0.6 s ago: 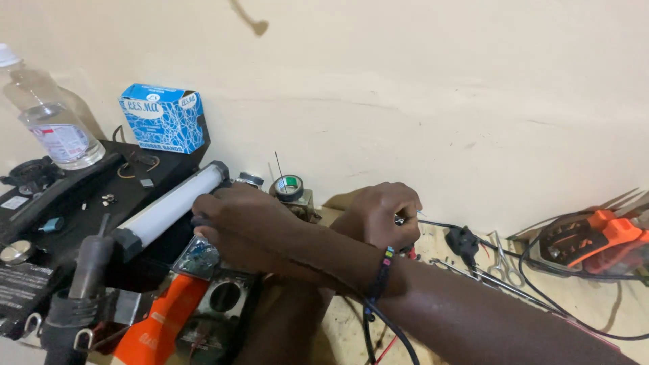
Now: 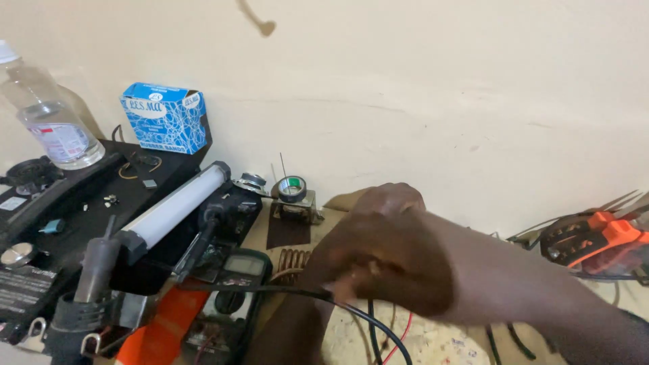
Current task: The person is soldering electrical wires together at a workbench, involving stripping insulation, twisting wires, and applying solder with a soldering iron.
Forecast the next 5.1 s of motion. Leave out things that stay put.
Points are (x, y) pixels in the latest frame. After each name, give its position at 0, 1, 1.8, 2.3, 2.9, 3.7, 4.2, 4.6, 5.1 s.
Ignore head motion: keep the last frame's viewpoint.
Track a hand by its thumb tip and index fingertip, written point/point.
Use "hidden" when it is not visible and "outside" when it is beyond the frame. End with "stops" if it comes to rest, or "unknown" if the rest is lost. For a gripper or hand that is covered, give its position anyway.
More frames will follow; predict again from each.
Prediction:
copper coil immersion heating element: (294, 264) (294, 264) (294, 264) (294, 264) (294, 264) (410, 258) (376, 244) (367, 253) (377, 251)
red multimeter probe with lead: (418, 263) (418, 263) (418, 263) (418, 263) (418, 263) (414, 217) (374, 175) (375, 187) (395, 200)
black power cable with stripped ends: (371, 319) (399, 280) (450, 264) (450, 264) (450, 264) (450, 264) (450, 264) (450, 264) (407, 269)
black rectangular plastic housing half: hidden (459, 290) (459, 290) (459, 290) (468, 291) (504, 295) stops
left hand: (416, 219)/(405, 223) (435, 217)/(425, 219) (379, 192)/(371, 185) (355, 231)/(360, 231) (414, 231)/(409, 238) (434, 252)/(429, 242) (405, 181)/(398, 167) (408, 194)/(393, 164) (419, 226)/(408, 209)

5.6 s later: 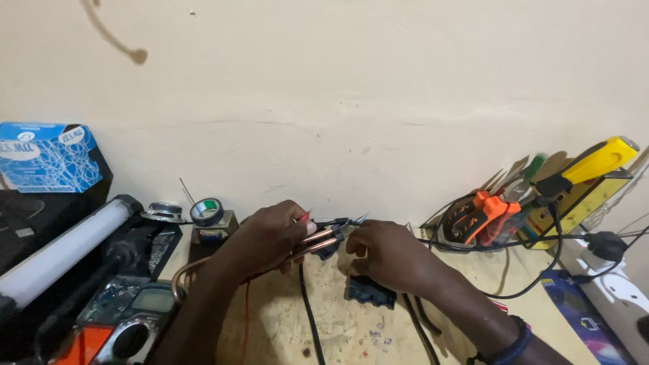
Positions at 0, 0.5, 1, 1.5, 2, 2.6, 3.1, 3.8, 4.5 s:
copper coil immersion heating element: (260, 266) (264, 270) (263, 251) (251, 214) (251, 222) (262, 229) (246, 243) (232, 253) (243, 245)
red multimeter probe with lead: (301, 219) (303, 227) (288, 215) hidden hidden (204, 246) stops
black power cable with stripped ends: (302, 279) (302, 279) (302, 279) (302, 279) (302, 279) (306, 299) (309, 290) stops
black rectangular plastic housing half: (370, 291) (360, 288) (349, 298) stops
left hand: (310, 228)/(310, 232) (322, 238)/(308, 217) (317, 239)/(310, 226) (289, 195)/(286, 177) (287, 191)/(291, 180) (315, 211)/(313, 197) (329, 233)/(317, 231) (336, 237)/(328, 227) (323, 226)/(321, 225)
right hand: (360, 263)/(354, 253) (370, 314)/(352, 275) (346, 268)/(345, 261) (326, 282)/(327, 272) (336, 260)/(336, 246) (292, 283)/(311, 293) (298, 251)/(300, 245) (213, 229)/(210, 234) (344, 282)/(347, 248)

